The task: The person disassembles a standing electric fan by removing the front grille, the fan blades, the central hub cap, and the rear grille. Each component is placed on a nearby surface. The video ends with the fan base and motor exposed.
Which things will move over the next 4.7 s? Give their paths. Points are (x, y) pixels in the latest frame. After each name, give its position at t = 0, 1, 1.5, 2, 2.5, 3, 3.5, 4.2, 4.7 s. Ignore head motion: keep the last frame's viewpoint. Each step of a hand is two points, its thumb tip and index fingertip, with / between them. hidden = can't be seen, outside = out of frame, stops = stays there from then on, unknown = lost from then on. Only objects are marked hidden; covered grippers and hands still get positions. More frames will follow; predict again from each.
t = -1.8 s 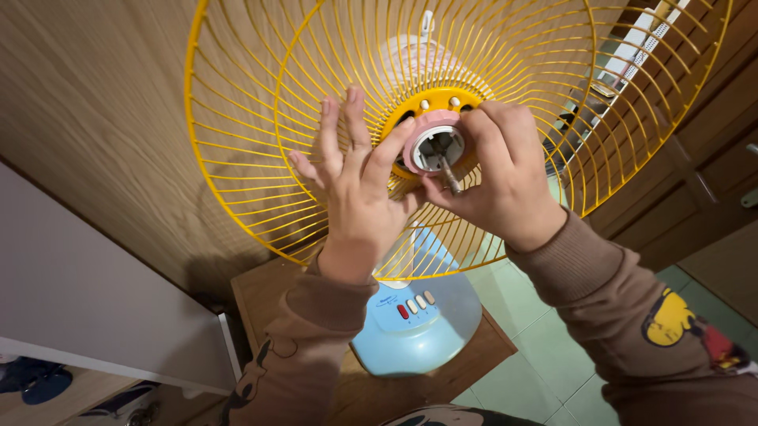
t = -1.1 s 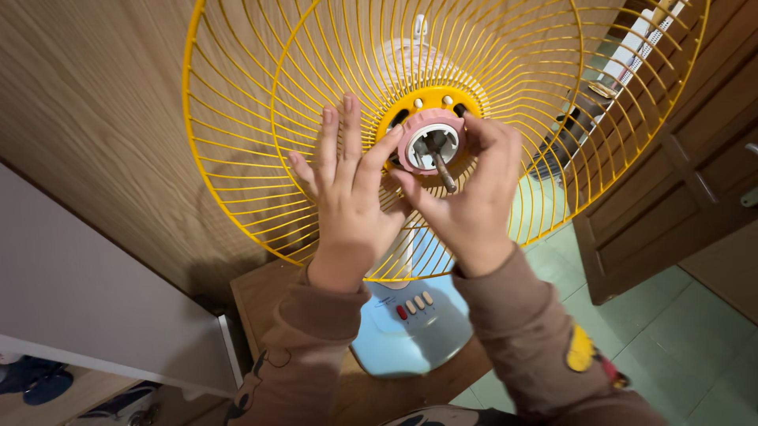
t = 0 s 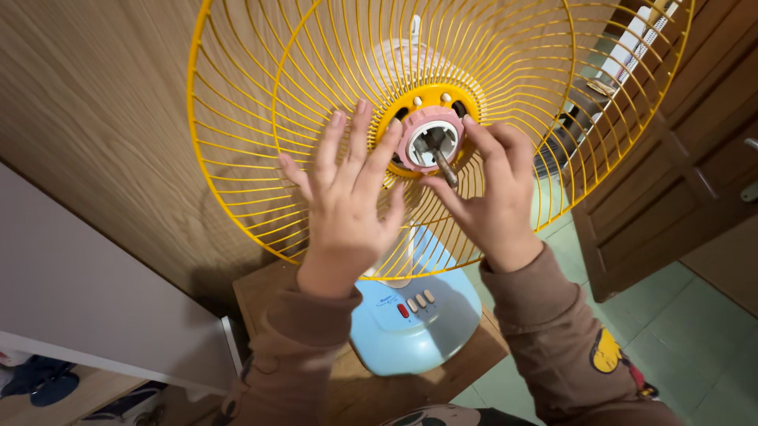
pink plastic locking ring: (429, 140) (419, 146) (409, 148) (412, 141) (404, 138) (401, 142) stops
left hand: (403, 188)/(395, 130) (411, 178)/(399, 128) (405, 182)/(384, 169) (398, 179)/(378, 132) (369, 205)/(373, 134) (377, 212)/(364, 157) (388, 208)/(366, 136) (395, 207)/(374, 153) (393, 209)/(375, 154)
right hand: (424, 178)/(468, 119) (440, 176)/(419, 115) (448, 170)/(402, 145) (474, 162)/(436, 98) (391, 179)/(435, 110) (398, 187)/(457, 122) (401, 190)/(464, 126) (426, 166)/(435, 125) (451, 152)/(455, 98)

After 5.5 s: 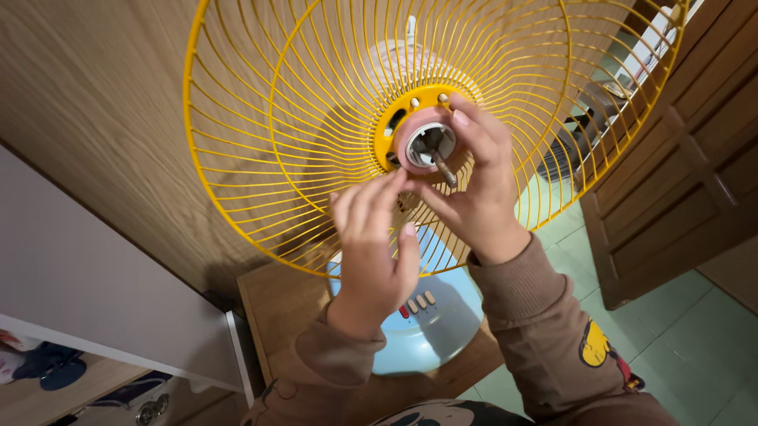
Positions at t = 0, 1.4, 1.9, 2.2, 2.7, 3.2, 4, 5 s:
pink plastic locking ring: (428, 141) (418, 137) (414, 141) (413, 137) stops
left hand: (410, 229)/(396, 170) (407, 199)/(385, 146) (412, 200)/(383, 140) (402, 197)/(380, 164) (395, 196)/(375, 163) (407, 214)/(386, 169) (406, 212)/(395, 174) (404, 205)/(385, 159)
right hand: (405, 177)/(460, 113) (433, 162)/(454, 117) (412, 170)/(452, 117) (411, 186)/(458, 125) (445, 186)/(472, 136) (437, 186)/(445, 137) (446, 182)/(459, 134) (389, 180)/(439, 113)

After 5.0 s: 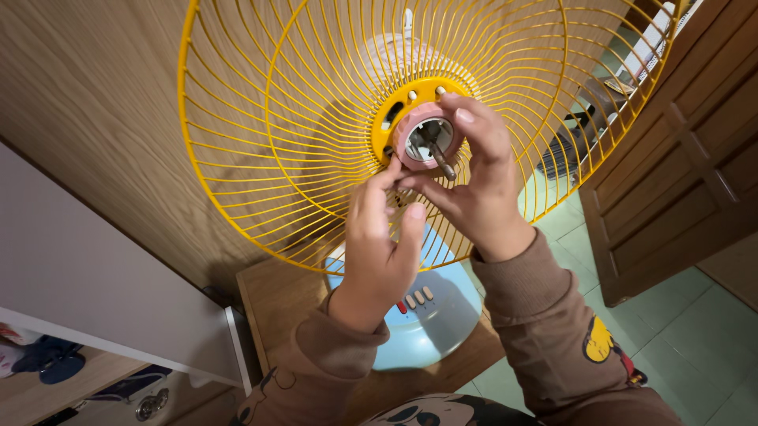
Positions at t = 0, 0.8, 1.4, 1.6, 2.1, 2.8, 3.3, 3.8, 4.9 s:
pink plastic locking ring: (428, 136) (429, 136) (433, 135) (432, 139) (440, 175) (416, 237) (474, 274) outside hidden
left hand: (416, 207)/(397, 161) (411, 196)/(398, 161) (419, 176)/(395, 116) (419, 178)/(392, 115) (417, 202)/(404, 168) (395, 248)/(392, 218) (441, 286)/(448, 257) (658, 354)/(661, 341) outside
right hand: (400, 181)/(456, 115) (414, 175)/(478, 114) (425, 180)/(481, 107) (422, 167)/(475, 107) (428, 202)/(469, 163) (448, 240)/(447, 214) (490, 291)/(488, 255) (714, 398)/(734, 368) outside

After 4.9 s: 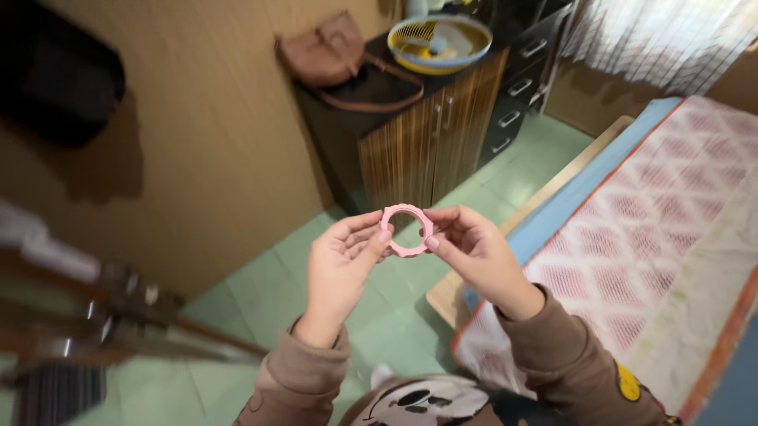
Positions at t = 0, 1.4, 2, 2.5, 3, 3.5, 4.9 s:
pink plastic locking ring: (406, 230) (441, 1) (438, 9) outside outside hidden hidden
left hand: (383, 234)/(382, 215) (426, 84)/(417, 80) (430, 89)/(420, 81) (441, 70)/(433, 53) (496, 102)/(501, 81) (625, 210)/(654, 193) unknown
right hand: (431, 241)/(425, 219) (441, 75)/(434, 70) (438, 92)/(431, 85) (450, 74)/(451, 59) (512, 92)/(520, 77) (656, 217)/(675, 213) unknown

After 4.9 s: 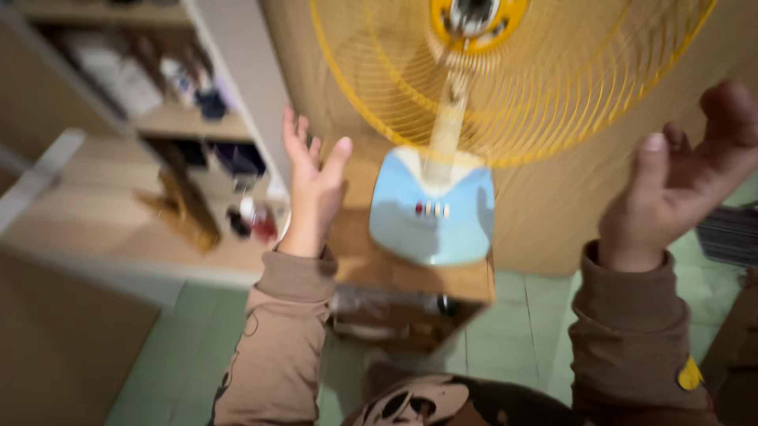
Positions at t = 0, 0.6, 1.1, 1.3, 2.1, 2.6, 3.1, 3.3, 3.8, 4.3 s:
yellow wire rear fan grille: (477, 12) (541, 47) (560, 56) (556, 57) (550, 80) (557, 67) (612, 117) (594, 131) (635, 185) (733, 309)
left hand: (346, 146)/(289, 112) (383, 93)/(374, 58) (395, 102)/(387, 66) (394, 104)/(385, 67) (387, 119)/(377, 79) (385, 127)/(382, 75) (420, 172)/(456, 97) (444, 202)/(494, 138) (343, 151)/(392, 122) (331, 107)/(462, 60)
right hand: (631, 147)/(694, 117) (726, 144)/(732, 101) (757, 158)/(754, 116) (757, 157)/(754, 115) (709, 172)/(727, 131) (701, 167)/(711, 141) (571, 185)/(552, 163) (543, 202)/(512, 169) (517, 260)/(519, 220) (581, 299)/(567, 272)

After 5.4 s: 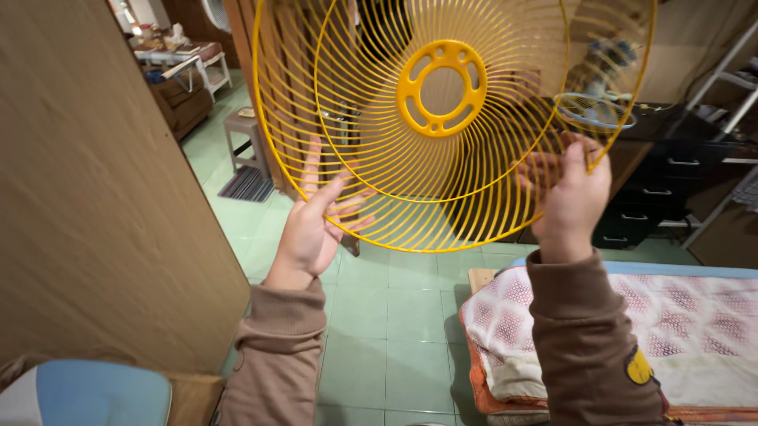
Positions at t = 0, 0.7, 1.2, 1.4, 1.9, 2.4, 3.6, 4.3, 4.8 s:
yellow wire rear fan grille: (442, 89) (438, 82) (441, 57) (443, 40) (442, 28) (519, 35) (512, 51) (564, 51) (575, 47)
left hand: (335, 184)/(315, 141) (351, 201)/(337, 156) (357, 193)/(343, 152) (368, 191)/(354, 150) (341, 154)/(313, 111) (392, 104)/(383, 56) (434, 42)/(432, 26) (458, 75)/(461, 68) (498, 80)/(496, 72)
right hand: (578, 142)/(568, 135) (646, 88)/(550, 61) (611, 65)/(513, 46) (586, 80)/(482, 59) (741, 94)/(743, 38) (514, 139)/(558, 79) (607, 40)/(615, 21) (643, 66)/(662, 51) (631, 94)/(655, 90)

